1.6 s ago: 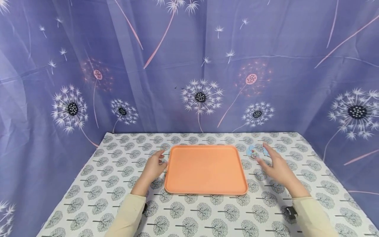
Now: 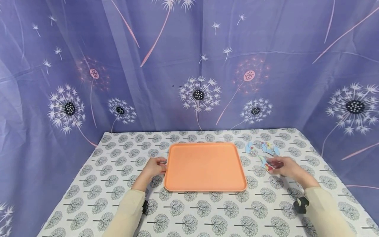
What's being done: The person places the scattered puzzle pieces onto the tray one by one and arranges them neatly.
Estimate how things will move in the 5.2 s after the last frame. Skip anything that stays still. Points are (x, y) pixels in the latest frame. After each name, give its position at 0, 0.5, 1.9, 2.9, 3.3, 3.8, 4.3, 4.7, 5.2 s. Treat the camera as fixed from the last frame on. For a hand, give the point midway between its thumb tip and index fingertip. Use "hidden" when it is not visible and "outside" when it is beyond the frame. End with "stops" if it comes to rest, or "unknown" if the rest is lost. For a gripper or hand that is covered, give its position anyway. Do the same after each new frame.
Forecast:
small red puzzle piece: (269, 169) (270, 168) (246, 149) (206, 140) (193, 140) (177, 142) (175, 150) stops
right hand: (270, 167) (270, 168) (249, 147) (210, 138) (196, 138) (179, 140) (179, 147) stops

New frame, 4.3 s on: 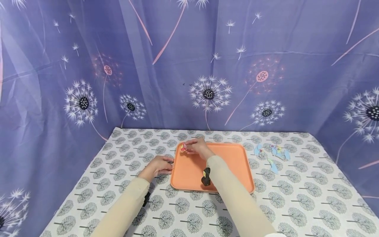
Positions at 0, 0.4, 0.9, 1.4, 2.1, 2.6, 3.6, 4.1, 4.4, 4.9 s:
right hand: (187, 146) (187, 148) (186, 147) (186, 147) (197, 143) (211, 139) (247, 139) (260, 143) (264, 146) (264, 149)

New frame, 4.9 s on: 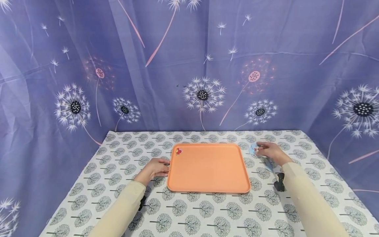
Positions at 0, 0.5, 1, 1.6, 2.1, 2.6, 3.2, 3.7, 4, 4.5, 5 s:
blue puzzle piece with cartoon pattern: (255, 149) (254, 148) (255, 147) (249, 143) (238, 141) (226, 140) (211, 142) (198, 145) (192, 147) (187, 150) (186, 152)
right hand: (258, 148) (257, 148) (259, 145) (254, 141) (243, 137) (230, 138) (215, 139) (203, 142) (196, 144) (190, 148) (189, 148)

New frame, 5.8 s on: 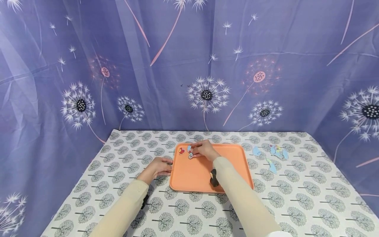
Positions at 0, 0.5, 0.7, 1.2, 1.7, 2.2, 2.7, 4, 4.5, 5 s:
right hand: (193, 149) (195, 146) (198, 144) (209, 140) (225, 136) (246, 138) (258, 144) (259, 149) (260, 147) (259, 144)

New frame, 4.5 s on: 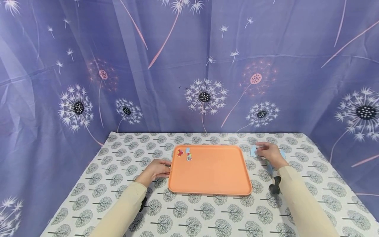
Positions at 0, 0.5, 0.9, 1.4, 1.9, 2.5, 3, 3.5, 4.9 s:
wide light blue puzzle piece: (253, 151) (252, 148) (247, 146) (234, 142) (220, 144) (206, 146) (198, 151) stops
right hand: (257, 148) (256, 145) (252, 143) (238, 140) (225, 142) (211, 144) (202, 149) (200, 150) (219, 142)

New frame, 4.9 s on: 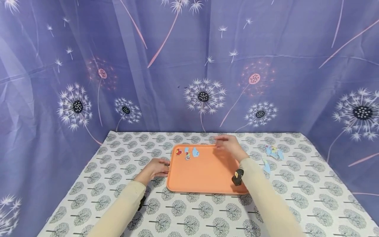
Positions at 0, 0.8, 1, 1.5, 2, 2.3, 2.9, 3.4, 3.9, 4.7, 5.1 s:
long blue and green puzzle piece: (266, 167) (266, 167) (266, 167) (266, 167) (266, 164) (266, 163) (264, 162) (260, 160) (245, 152) (223, 148) (210, 149)
right hand: (218, 141) (256, 147) (262, 150) (270, 159) (267, 163) (266, 164) (266, 163) (263, 156) (250, 149) (226, 146) (214, 147)

